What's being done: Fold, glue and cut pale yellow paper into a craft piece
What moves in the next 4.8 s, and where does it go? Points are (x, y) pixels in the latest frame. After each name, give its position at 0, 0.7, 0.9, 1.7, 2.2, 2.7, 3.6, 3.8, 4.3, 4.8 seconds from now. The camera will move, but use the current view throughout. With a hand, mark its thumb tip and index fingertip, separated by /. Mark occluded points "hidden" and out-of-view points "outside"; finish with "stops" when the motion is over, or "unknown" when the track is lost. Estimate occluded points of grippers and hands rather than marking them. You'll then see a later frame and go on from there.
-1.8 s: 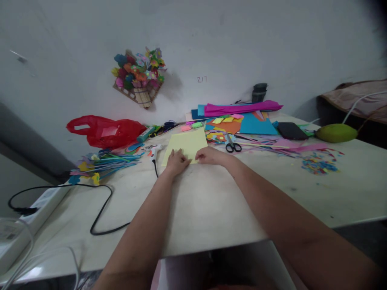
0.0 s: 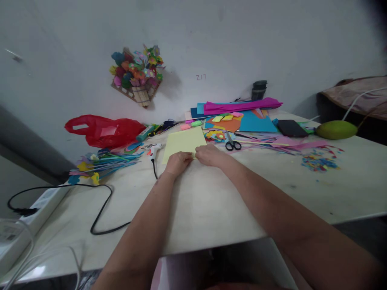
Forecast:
left hand: (190, 160)/(193, 159) (189, 160)/(192, 158) (187, 160)/(189, 159) (188, 163)/(188, 161) (187, 162)/(187, 160) (185, 163)/(186, 162) stops

